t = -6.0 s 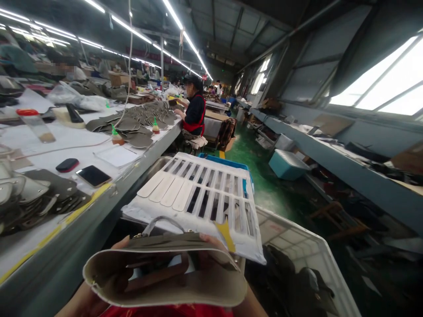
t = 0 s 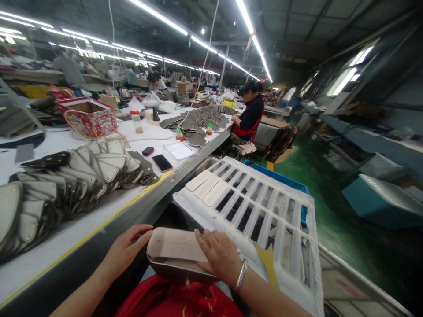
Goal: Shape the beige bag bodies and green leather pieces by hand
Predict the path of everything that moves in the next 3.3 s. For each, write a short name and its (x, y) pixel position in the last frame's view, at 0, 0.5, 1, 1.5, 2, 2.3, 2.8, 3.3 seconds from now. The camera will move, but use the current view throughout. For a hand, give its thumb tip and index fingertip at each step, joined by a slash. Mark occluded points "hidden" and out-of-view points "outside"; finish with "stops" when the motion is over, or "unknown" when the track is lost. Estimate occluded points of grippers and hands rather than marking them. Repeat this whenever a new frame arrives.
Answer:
olive bag body with beige lining: (178, 269) (183, 272) (183, 276) (183, 278) (176, 253) stops
beige oval base panel with dark divider: (182, 246) (184, 249) (181, 252) (187, 255) (190, 254) (186, 253) (191, 254) (193, 254)
left hand: (151, 233)/(152, 230) (166, 239)/(168, 224) (161, 239)/(165, 231) (175, 252)/(186, 243) (192, 293)/(206, 258) (196, 284)/(216, 264) (198, 281)/(219, 265) (201, 275)/(219, 255)
right hand: (200, 264)/(197, 232) (203, 270)/(202, 235) (201, 274)/(196, 239) (199, 280)/(194, 239) (224, 253)/(220, 230) (225, 249)/(220, 231) (234, 276)/(233, 259) (230, 268)/(225, 252)

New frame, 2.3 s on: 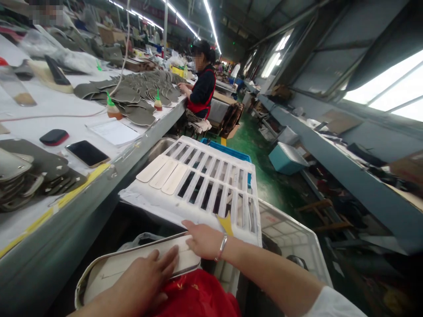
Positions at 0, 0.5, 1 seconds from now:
olive bag body with beige lining: (135, 255) (140, 255) (149, 251)
beige oval base panel with dark divider: (142, 267) (148, 265) (152, 263)
left hand: (160, 293)/(181, 260) (161, 291)/(185, 260) (164, 282)/(183, 252)
right hand: (188, 242)/(182, 223) (201, 265)/(198, 245) (196, 256)/(190, 241)

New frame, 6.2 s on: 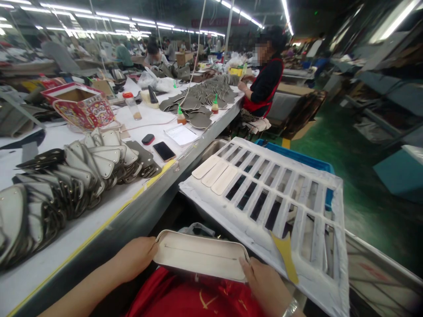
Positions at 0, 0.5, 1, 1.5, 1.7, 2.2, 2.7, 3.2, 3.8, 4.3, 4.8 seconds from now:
olive bag body with beige lining: (200, 269) (199, 269) (198, 273) (201, 268) (201, 270) (201, 272) (199, 269) (191, 257) (190, 255) (190, 255) (192, 247)
beige oval base panel with dark divider: (200, 255) (200, 255) (199, 257) (201, 253) (201, 254) (200, 257) (199, 254) (192, 260) stops
left hand: (160, 243)/(154, 256) (161, 243)/(155, 257) (159, 236)/(154, 258) (161, 240)/(156, 252) (163, 241)/(156, 253) (158, 239)/(156, 252) (164, 240)/(152, 249) (228, 287)/(239, 270) (235, 298)/(239, 269) (235, 297)/(240, 273) (234, 294)/(241, 270)
right hand: (249, 267)/(246, 270) (249, 265)/(245, 271) (247, 266)/(244, 271) (249, 263)/(245, 271) (248, 263)/(244, 272) (248, 264)/(246, 272) (246, 258)/(244, 270) (248, 267)/(246, 272) (246, 262)/(250, 278) (247, 256)/(246, 274) (241, 257)/(247, 267)

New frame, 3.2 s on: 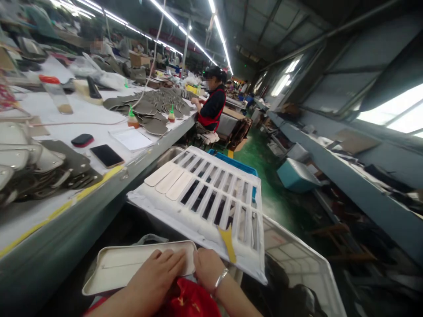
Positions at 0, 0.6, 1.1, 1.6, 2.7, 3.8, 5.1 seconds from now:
olive bag body with beige lining: (139, 264) (137, 263) (138, 263) (140, 254) (143, 271) (151, 269) (143, 257)
beige oval base panel with dark divider: (140, 267) (138, 268) (139, 268) (139, 266) (145, 264) (151, 267) (143, 267)
left hand: (176, 278)/(188, 260) (183, 286)/(188, 260) stops
right hand: (195, 255)/(195, 261) (194, 251)/(197, 264) (195, 245)/(194, 261) (190, 248)/(195, 256) (190, 253)/(196, 255) (187, 249)/(189, 251) (147, 247)/(143, 251)

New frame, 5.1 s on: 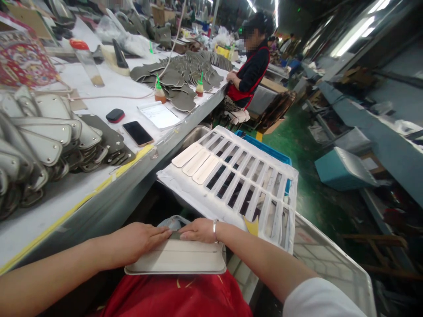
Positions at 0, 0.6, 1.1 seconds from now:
left hand: (150, 243)/(174, 236) (130, 249)/(155, 236) (176, 270)/(189, 256)
right hand: (181, 238)/(176, 239) (155, 237)/(149, 241) (225, 265)/(221, 247)

